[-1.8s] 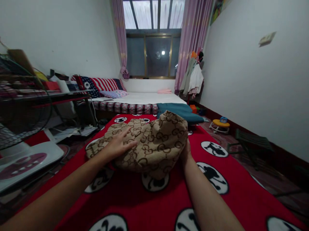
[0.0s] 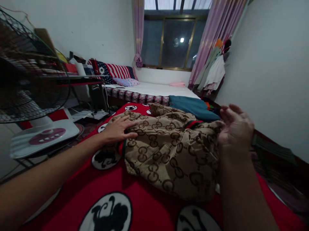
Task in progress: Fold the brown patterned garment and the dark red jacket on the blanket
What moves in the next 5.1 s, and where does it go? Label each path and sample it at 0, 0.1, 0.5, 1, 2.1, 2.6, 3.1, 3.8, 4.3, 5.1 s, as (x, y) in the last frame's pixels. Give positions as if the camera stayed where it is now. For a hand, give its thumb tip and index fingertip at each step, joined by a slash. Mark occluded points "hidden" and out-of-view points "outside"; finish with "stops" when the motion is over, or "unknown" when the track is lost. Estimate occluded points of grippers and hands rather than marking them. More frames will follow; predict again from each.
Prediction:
brown patterned garment with red-green stripe: (167, 146) (166, 148) (168, 147) (165, 159) (154, 165) (155, 168) (155, 165) (161, 144) (161, 143) (164, 130)
left hand: (135, 136)/(137, 122) (135, 145)/(139, 130) (134, 170)/(129, 168) (154, 130)/(153, 126) (150, 142)/(155, 134) (140, 147)/(139, 138) (127, 134)/(127, 124) (144, 147)/(143, 146) (109, 176)/(134, 162) (129, 135)/(128, 124)
right hand: (224, 110)/(228, 107) (221, 102)/(221, 97) (138, 176)/(138, 134) (181, 201)/(180, 196) (214, 181)/(208, 168) (214, 144)/(220, 136) (203, 157)/(200, 149) (190, 185)/(185, 167) (187, 170)/(189, 174) (204, 142)/(218, 132)

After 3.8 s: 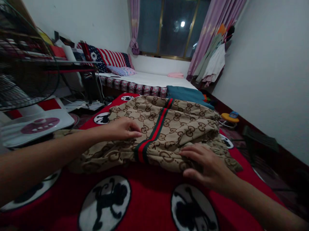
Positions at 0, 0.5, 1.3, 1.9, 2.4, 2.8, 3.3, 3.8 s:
brown patterned garment with red-green stripe: (158, 132) (158, 130) (161, 119) (162, 120) (158, 132) (155, 140) (157, 145) (163, 140)
left hand: (141, 134)/(140, 134) (107, 160)/(131, 148) (126, 124)/(125, 113) (108, 116)/(110, 116) (141, 136)/(149, 127) (129, 177)/(122, 175) (154, 157)/(165, 140) (161, 169)/(167, 171)
right hand: (184, 168)/(180, 152) (182, 155)/(184, 159) (199, 130)/(214, 122) (218, 134)/(221, 135) (197, 158)/(194, 149) (210, 188)/(215, 191) (214, 153)/(214, 144) (219, 147)/(220, 144)

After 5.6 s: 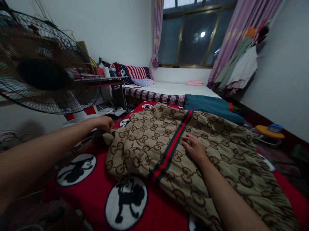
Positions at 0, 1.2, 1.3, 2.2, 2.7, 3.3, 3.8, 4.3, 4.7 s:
brown patterned garment with red-green stripe: (176, 144) (184, 146) (184, 147) (179, 150) (179, 153) (180, 157) (175, 138) stops
left hand: (112, 125)/(111, 126) (156, 138)/(155, 128) (160, 137)/(159, 127) (119, 144)/(131, 137) unknown
right hand: (183, 141)/(182, 139) (194, 134)/(196, 137) (194, 136)/(196, 140) outside/(269, 207) unknown

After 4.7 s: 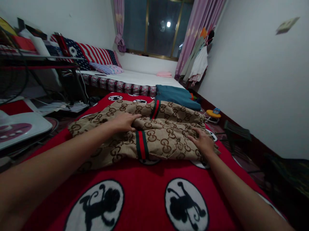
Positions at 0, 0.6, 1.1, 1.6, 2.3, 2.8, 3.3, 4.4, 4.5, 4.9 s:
brown patterned garment with red-green stripe: (147, 130) (148, 130) (148, 128) (150, 127) (150, 127) (151, 127) stops
left hand: (137, 128)/(139, 118) (129, 115)/(125, 102) (140, 133)/(142, 125) (141, 132)/(141, 133) (144, 133)/(144, 124) (144, 132)/(144, 124) (144, 134)/(145, 124) (118, 117)/(109, 121) (119, 119)/(112, 117) (119, 127)/(111, 126)
right hand: (188, 135)/(192, 129) (192, 135)/(194, 129) (198, 131)/(199, 126) (171, 132)/(171, 132) (173, 128)/(172, 127) (173, 128)/(172, 127) (195, 139)/(193, 136) (158, 128)/(157, 127) stops

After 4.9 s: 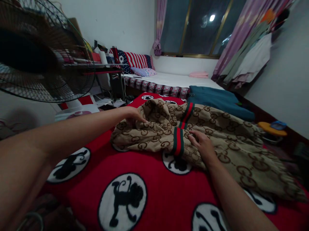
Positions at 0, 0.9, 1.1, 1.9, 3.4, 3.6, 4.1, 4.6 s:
brown patterned garment with red-green stripe: (182, 132) (183, 130) (181, 130) (184, 129) (180, 158) (179, 156) (180, 154) (178, 152)
left hand: (148, 125)/(142, 123) (155, 107)/(154, 103) (152, 115)/(149, 112) (132, 127)/(135, 122) (138, 147)/(141, 147) (156, 125)/(162, 115) (156, 105)/(159, 103) (119, 147)/(116, 151)
right hand: (189, 135)/(188, 133) (190, 135)/(189, 133) (190, 136)/(188, 133) (197, 133)/(194, 130) (261, 207)/(239, 180) (194, 145)/(190, 137) (193, 143)/(189, 142) (192, 143)/(188, 143)

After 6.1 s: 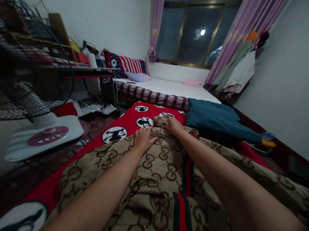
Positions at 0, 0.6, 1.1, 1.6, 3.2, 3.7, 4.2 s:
brown patterned garment with red-green stripe: (169, 183) (176, 187) (175, 220) (175, 202) (175, 207) (182, 168) (182, 170)
left hand: (156, 137)/(153, 128) (146, 131)/(148, 127) (142, 133)/(146, 133) unknown
right hand: (165, 126)/(165, 119) (215, 86)/(212, 80) outside (308, 214)/(284, 195) (276, 207)/(277, 202) (262, 160)/(266, 149) (246, 187)/(245, 184)

